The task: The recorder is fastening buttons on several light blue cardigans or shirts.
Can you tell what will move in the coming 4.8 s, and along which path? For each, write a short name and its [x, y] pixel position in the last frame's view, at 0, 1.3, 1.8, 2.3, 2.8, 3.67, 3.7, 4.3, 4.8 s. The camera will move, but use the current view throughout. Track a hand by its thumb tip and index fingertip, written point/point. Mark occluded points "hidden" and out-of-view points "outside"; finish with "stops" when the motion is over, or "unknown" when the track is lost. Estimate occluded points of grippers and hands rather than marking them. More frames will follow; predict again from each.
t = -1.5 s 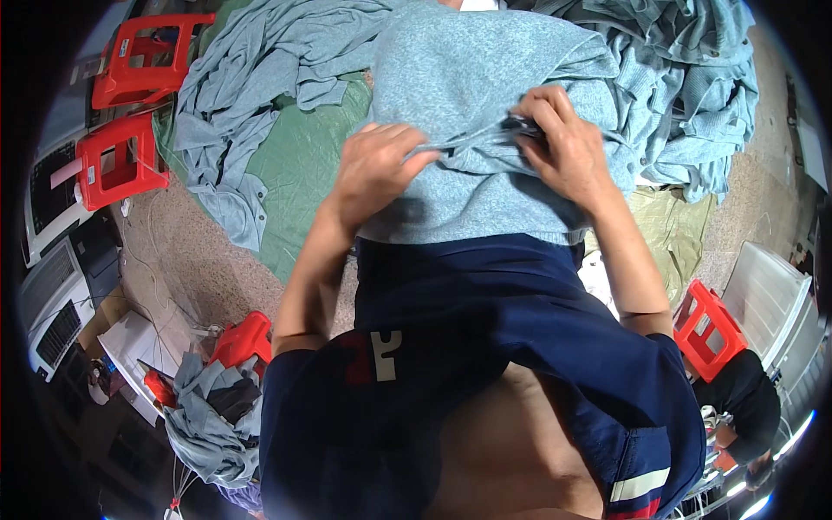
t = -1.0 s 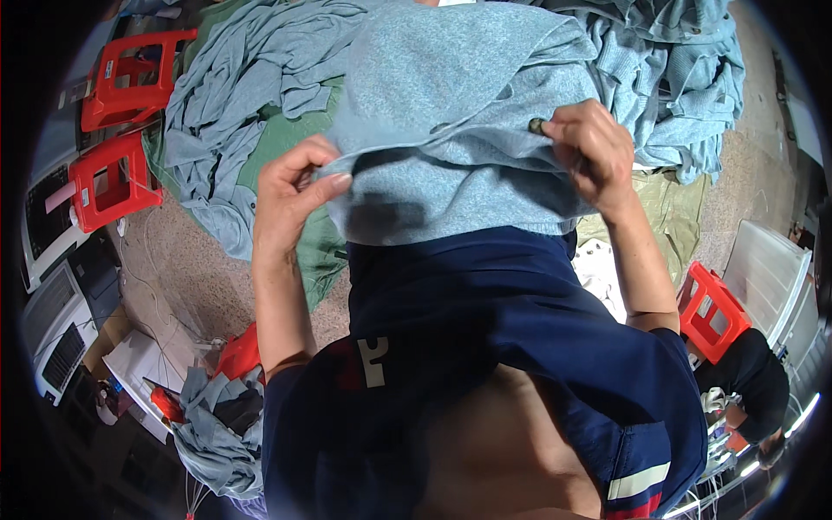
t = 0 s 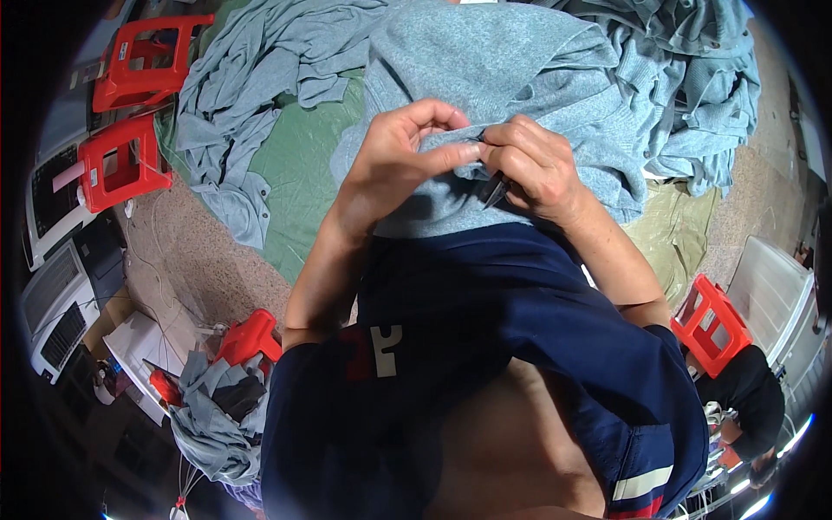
small black thread snips: [497, 190] [557, 127] [586, 130] [503, 217] [508, 155] [526, 118] [536, 113] [538, 102] [558, 181]
left hand: [472, 151]/[470, 131] [393, 177]/[387, 165] [351, 179]/[336, 168] [467, 147]/[471, 139] [472, 167]/[460, 143] [422, 145]/[408, 133] [408, 148]/[393, 136] [356, 151]/[352, 154] [436, 120]/[441, 111]
right hand: [487, 156]/[492, 154] [566, 134]/[555, 116] [573, 124]/[571, 109] [483, 171]/[498, 173] [479, 155]/[485, 137] [528, 126]/[518, 108] [539, 121]/[527, 102] [541, 113]/[522, 98] [527, 137]/[534, 132]

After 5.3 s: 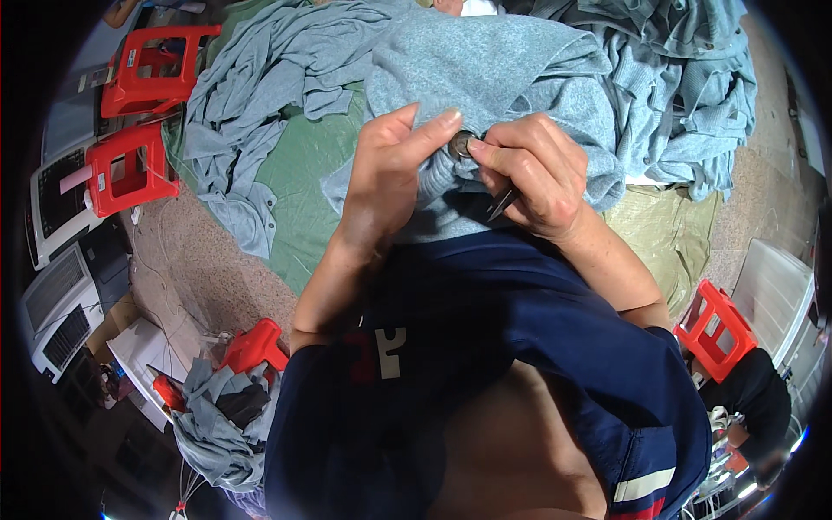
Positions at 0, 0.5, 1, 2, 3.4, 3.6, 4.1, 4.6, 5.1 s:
light blue knit cardigan: [484, 104] [479, 99] [483, 97] [484, 97] [491, 91] [488, 88] [462, 110] hidden outside
small black thread snips: [503, 201] [510, 157] [516, 149] [525, 144] [467, 174] [470, 171] outside [688, 31] [759, 79]
left hand: [460, 119]/[463, 128] [470, 166]/[455, 125] [471, 175]/[454, 153] [469, 177]/[456, 154] [447, 167]/[447, 152] [444, 161]/[444, 146] [351, 124]/[337, 111] [355, 142]/[351, 137] [365, 110]/[360, 104]
right hand: [483, 154]/[487, 150] [478, 156]/[474, 121] [472, 165]/[485, 151] [494, 156]/[499, 151] [470, 151]/[465, 133] [469, 151]/[466, 135] outside unknown

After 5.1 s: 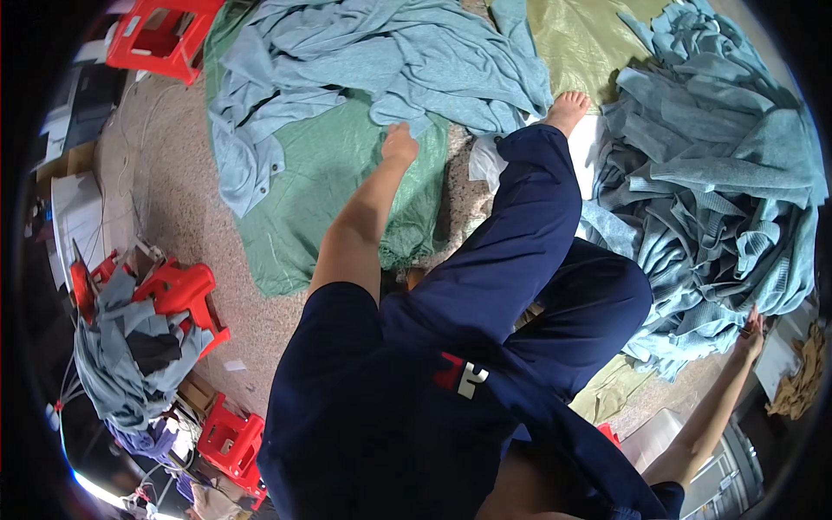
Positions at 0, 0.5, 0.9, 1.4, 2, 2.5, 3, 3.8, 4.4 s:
light blue knit cardigan: [429, 71] [449, 70] [483, 81] [270, 392] [597, 378] [617, 433] [638, 480] outside [620, 504]
small black thread snips: [757, 325] [674, 314] [637, 230] hidden hidden [630, 322] [538, 329] hidden hidden
left hand: [421, 141]/[420, 131] [505, 109]/[507, 108] [445, 163]/[458, 132] unknown
right hand: [764, 326]/[766, 315] [669, 300]/[665, 292] [622, 227]/[622, 205] [403, 235]/[396, 203] [673, 452]/[690, 405] [626, 319]/[634, 313] [549, 335]/[547, 318] [632, 334]/[626, 332] [622, 317]/[618, 316]

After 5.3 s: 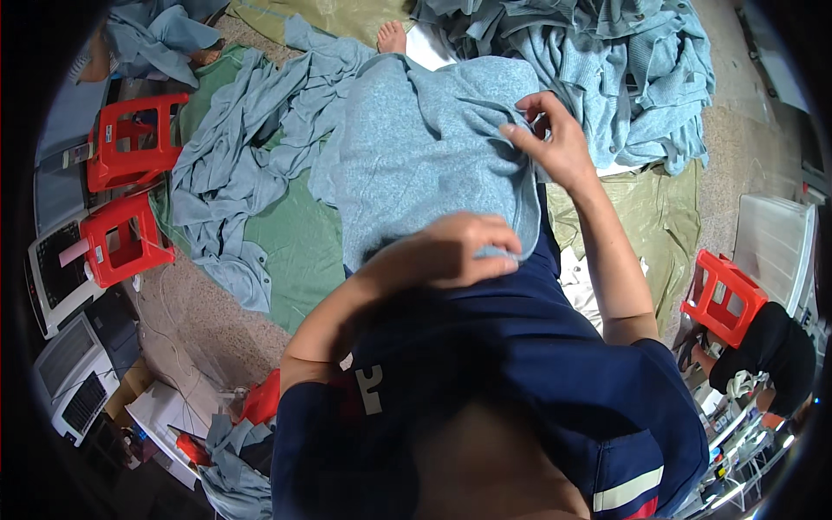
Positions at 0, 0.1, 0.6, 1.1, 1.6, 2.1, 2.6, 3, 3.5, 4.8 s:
light blue knit cardigan: [439, 153] [452, 153] [431, 157] [481, 155] [427, 158] [421, 172] [362, 224] [430, 204] [420, 200] [441, 202]
small black thread snips: [539, 126] [538, 134] [570, 115] [550, 136] [529, 158] [532, 152] [698, 343] [392, 147] [435, 184] [438, 163]
left hand: [500, 255]/[509, 243] [421, 173]/[436, 151] [345, 175]/[349, 163] [623, 231]/[637, 209] [437, 183]/[435, 176] [321, 197]/[306, 183] [281, 152]/[302, 139] [308, 171]/[332, 152] [336, 201]/[331, 192] [390, 191]/[376, 181]
right hand: [507, 132]/[525, 112] [511, 142]/[532, 117] [545, 119]/[543, 113] [691, 110]/[696, 94] [513, 160]/[511, 148] [515, 156]/[510, 143] [627, 358]/[607, 312] [394, 175]/[372, 169] [430, 175]/[405, 166] [413, 178]/[416, 164]

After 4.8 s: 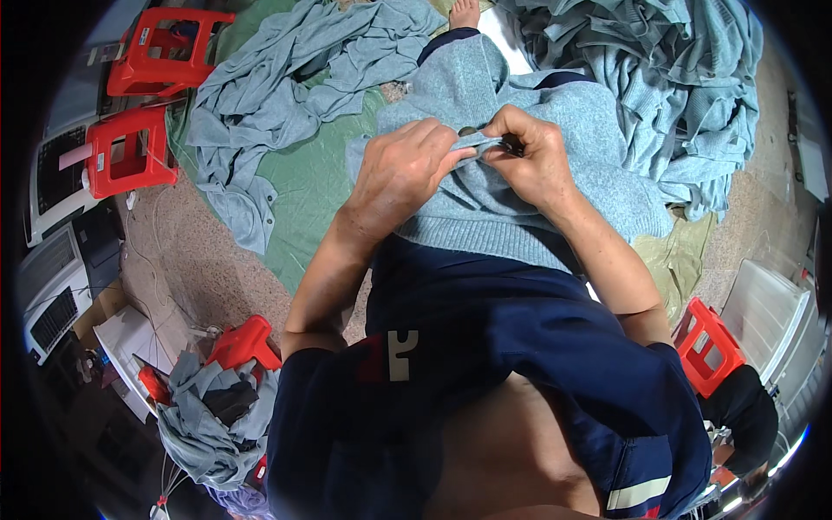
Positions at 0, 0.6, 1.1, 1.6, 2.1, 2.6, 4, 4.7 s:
light blue knit cardigan: [507, 182] [499, 169] [492, 182] [508, 164] stops
small black thread snips: [512, 144] [576, 147] [532, 206] [505, 181] [510, 151] [517, 148] [513, 176] [517, 163]
left hand: [459, 157]/[450, 142] [366, 162]/[362, 156] [447, 131]/[458, 132] [472, 172]/[459, 141] [463, 167]/[445, 150] [434, 140]/[434, 127] [479, 174]/[474, 145] [461, 149]/[467, 141]
right hand: [482, 152]/[491, 138] [570, 159]/[553, 130] [500, 171]/[493, 152] [482, 160]/[479, 143] [477, 156]/[480, 140] [512, 144]/[509, 123] [481, 172]/[490, 153] [498, 159]/[508, 150]

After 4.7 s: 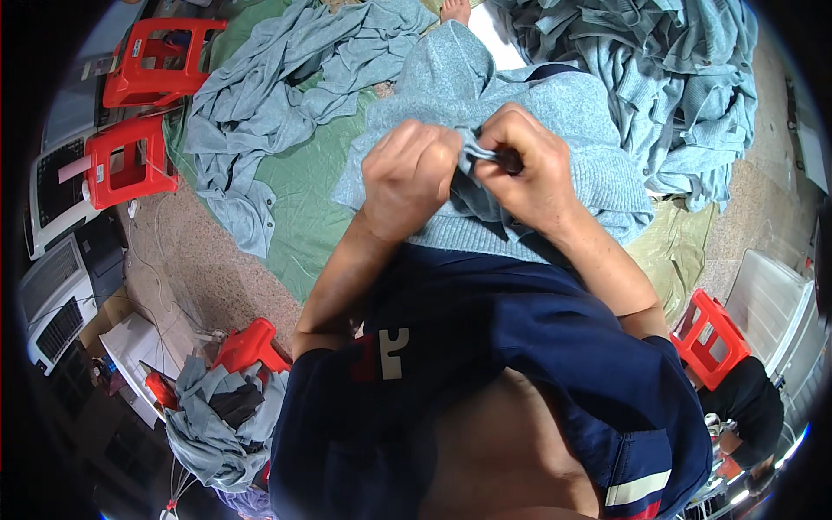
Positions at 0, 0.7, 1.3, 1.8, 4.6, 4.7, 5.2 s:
light blue knit cardigan: [491, 162] [491, 153] [498, 156] [499, 152] outside stops
small black thread snips: [507, 160] [578, 174] [499, 171] [480, 178] [609, 75] [605, 89] [564, 135]
left hand: [450, 149]/[455, 140] [392, 162]/[392, 153] [472, 180]/[465, 151] [461, 184]/[462, 164] [406, 204]/[409, 208] [406, 200]/[409, 205] [398, 114]/[398, 111]
right hand: [488, 157]/[496, 147] [561, 166]/[550, 145] [467, 174]/[475, 147] [474, 172]/[464, 141] [619, 68]/[608, 60] [603, 80]/[594, 76] [556, 135]/[551, 117]

